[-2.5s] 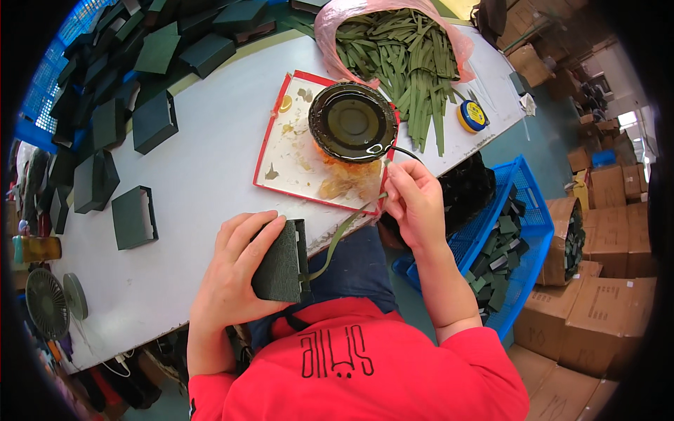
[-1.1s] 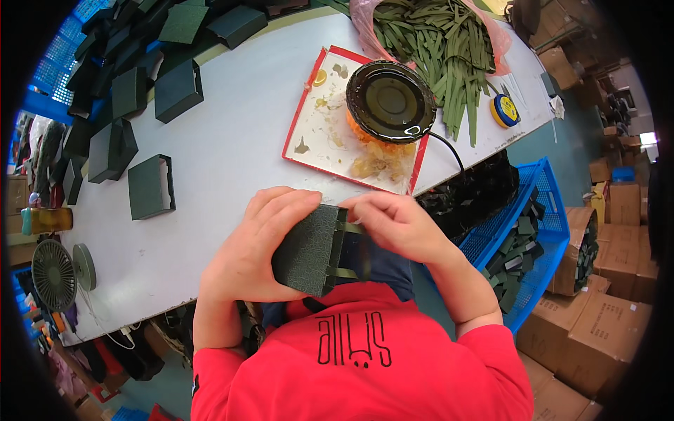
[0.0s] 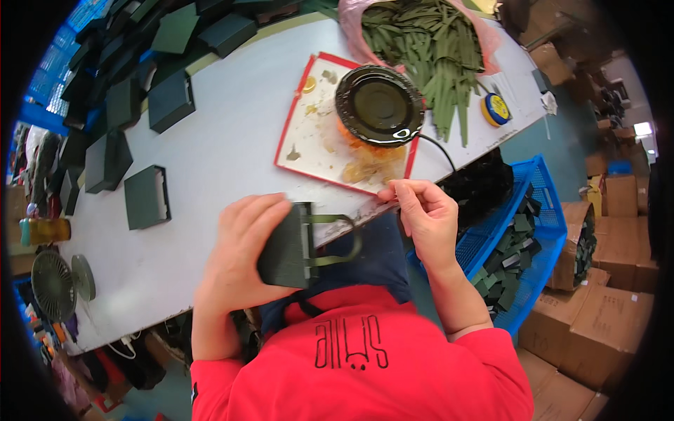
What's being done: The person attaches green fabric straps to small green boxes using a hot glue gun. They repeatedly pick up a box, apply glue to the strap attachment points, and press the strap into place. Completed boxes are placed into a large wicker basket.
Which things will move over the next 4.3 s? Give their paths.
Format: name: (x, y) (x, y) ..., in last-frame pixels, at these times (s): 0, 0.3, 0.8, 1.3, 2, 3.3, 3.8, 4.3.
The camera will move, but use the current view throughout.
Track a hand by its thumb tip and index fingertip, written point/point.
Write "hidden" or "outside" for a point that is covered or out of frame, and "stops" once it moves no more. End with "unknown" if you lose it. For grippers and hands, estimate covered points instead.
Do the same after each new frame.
small dark green box: (286, 246) (260, 246) (300, 260) (300, 258) (230, 226) stops
green fabric strap: (356, 238) (332, 231) (333, 271) (341, 267) (316, 196) stops
left hand: (293, 275)/(287, 206) (276, 277)/(254, 205) (300, 283)/(305, 224) (298, 282)/(303, 218) (345, 249)/(348, 234) (371, 256)/(373, 244) (368, 258)/(364, 251) (366, 249)/(374, 236)
right hand: (398, 188)/(391, 188) (403, 192)/(401, 191) (330, 233)/(342, 233) (349, 217)/(346, 222) (387, 229)/(377, 231) (378, 239)/(372, 241) (383, 240)/(373, 245) (374, 236)/(367, 244)

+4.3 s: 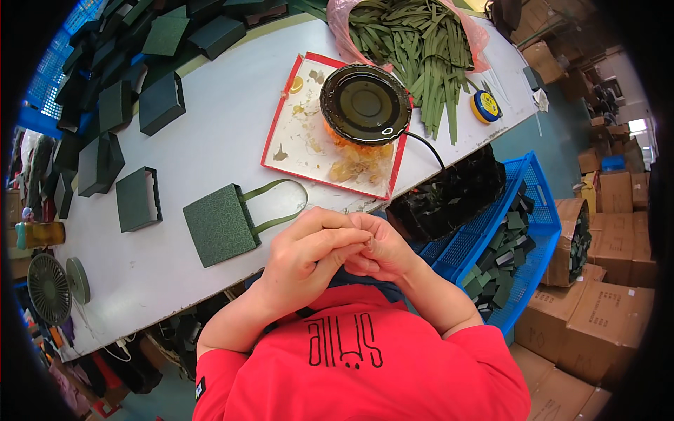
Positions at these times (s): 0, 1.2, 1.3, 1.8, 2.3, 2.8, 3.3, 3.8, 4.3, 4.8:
small dark green box: (220, 225) (240, 221) (233, 241) (177, 205) (226, 220) (239, 222) (240, 223) (242, 222) (249, 219) (250, 220)
green fabric strap: (305, 195) (310, 192) (283, 179) (254, 208) (227, 237) (243, 234) (244, 235) (245, 234) (252, 231) (251, 233)
green fabric strap: hidden hidden hidden hidden (443, 116) (442, 133) (452, 113) (473, 121) (419, 165) (395, 141)
left hand: (356, 247)/(363, 234) (238, 213)/(240, 194) (227, 217)/(227, 200) (188, 224)/(173, 240) (234, 259)/(231, 199) (253, 254)/(245, 194) (256, 253)/(245, 194) (253, 253)/(245, 193) (263, 247)/(246, 184) (262, 249)/(243, 183)
right hand: (364, 234)/(357, 242) (433, 104)/(419, 89) (429, 103)/(418, 90) (434, 102)/(437, 99) (451, 103)/(449, 95) (455, 121)/(451, 124) (464, 74)/(461, 74) (499, 92)/(493, 92) (421, 171)/(413, 178) (395, 143)/(385, 156)

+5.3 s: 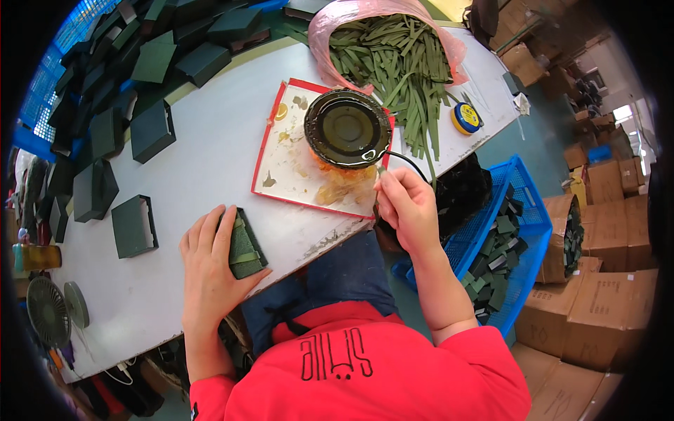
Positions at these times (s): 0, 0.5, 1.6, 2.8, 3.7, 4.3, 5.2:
small dark green box: (243, 244) (236, 272) (235, 263) (260, 261) (267, 259) (257, 280) (263, 280)
green fabric strap: (246, 257) (254, 281) (250, 276) (248, 280) (258, 280) (262, 295) (268, 293)
green fabric strap: (380, 175) (289, 281) (291, 269) (345, 243) (350, 244) (321, 296) (307, 292)
left hand: (259, 272)/(233, 209) (291, 291)/(274, 214) (286, 284)/(265, 211) (273, 294)/(249, 222) (285, 297)/(263, 221) (302, 313)/(285, 227) (295, 302)/(291, 229)
right hand: (383, 177)/(377, 190) (306, 283)/(313, 290) (343, 254)/(335, 252) (397, 182)/(384, 182) (381, 179)/(378, 188) (311, 253)/(318, 258) (319, 238)/(314, 251)

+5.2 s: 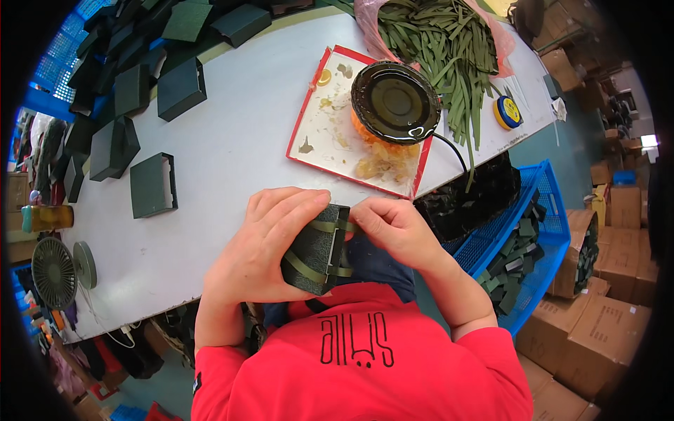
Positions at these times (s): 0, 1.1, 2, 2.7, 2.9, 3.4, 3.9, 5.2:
small dark green box: (316, 250) (235, 247) (139, 266) stops
small dark green box: (153, 185) (153, 185) (161, 184) (256, 182) (270, 188) (271, 191) (280, 197) (307, 233)
green fabric strap: (301, 266) (219, 259) hidden (150, 202) stops
green fabric strap: (345, 268) (315, 238) hidden (161, 204) stops
green fabric strap: (472, 160) (469, 149) (455, 181) (433, 152) (431, 148) (417, 181) (426, 161) (340, 248)
left hand: (321, 278)/(329, 199) (247, 287)/(207, 202) (167, 219)/(160, 154) (278, 234)/(293, 202) (285, 239)/(284, 190) (279, 224)/(271, 168) (287, 233)/(270, 166) (313, 257)/(322, 192)
right hand: (355, 212)/(346, 225) (473, 172)/(468, 180) (486, 196)/(485, 196) (436, 156)/(429, 153) (433, 151)/(426, 154) (425, 142)/(422, 152) (430, 154)/(430, 163) (336, 247)/(344, 257)

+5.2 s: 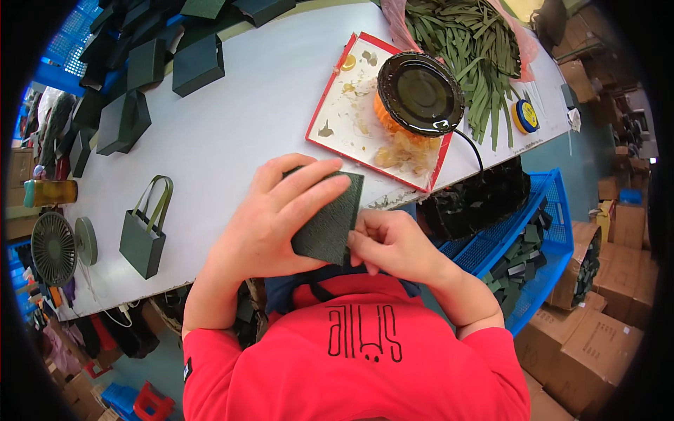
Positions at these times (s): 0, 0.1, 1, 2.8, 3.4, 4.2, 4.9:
small dark green box: (326, 218) (320, 212) (287, 216) (333, 238) (334, 243) (321, 238) (220, 182)
green fabric strap: (353, 237) (356, 238) (395, 212) (388, 269) (365, 262) (375, 237) (262, 116)
left hand: (325, 244)/(343, 176) (323, 240)/(336, 169) (300, 257)/(289, 175) (331, 266)/(351, 187) (328, 269)/(359, 208) (323, 270)/(339, 195) (233, 197)/(210, 150)
right hand: (349, 235)/(356, 247) (364, 218)/(360, 226) (468, 184)/(452, 164) (378, 217)/(382, 223) (363, 221)/(376, 235) (469, 178)/(470, 151) (513, 136)/(511, 142)

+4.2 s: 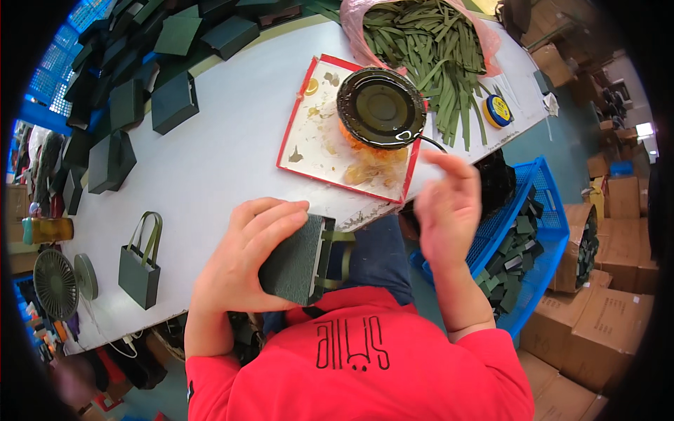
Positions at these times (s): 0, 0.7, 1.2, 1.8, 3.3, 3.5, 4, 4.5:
small dark green box: (297, 259) (204, 214) (194, 207) (224, 223) (235, 223) (238, 220) (289, 243) (294, 250)
green fabric strap: (349, 253) (236, 148) (163, 181) (223, 223) (233, 223) (233, 219) (287, 240) (293, 245)
green fabric strap: (480, 122) (479, 116) (478, 120) (438, 154) (454, 150) (452, 150) (356, 216) (358, 216)
left hand: (305, 288)/(307, 217) (217, 227)/(191, 185) (180, 223)/(169, 238) (242, 258)/(232, 208) (247, 256)/(233, 190) (257, 253)/(231, 183) (296, 275)/(298, 189) (298, 278)/(305, 199)
right hand: (435, 184)/(434, 156) (484, 132)/(484, 138) (481, 136)/(490, 145) (446, 167)/(440, 161) (413, 147)/(417, 159) (416, 165)/(418, 172) (316, 267)/(325, 267) (314, 269)/(328, 273)

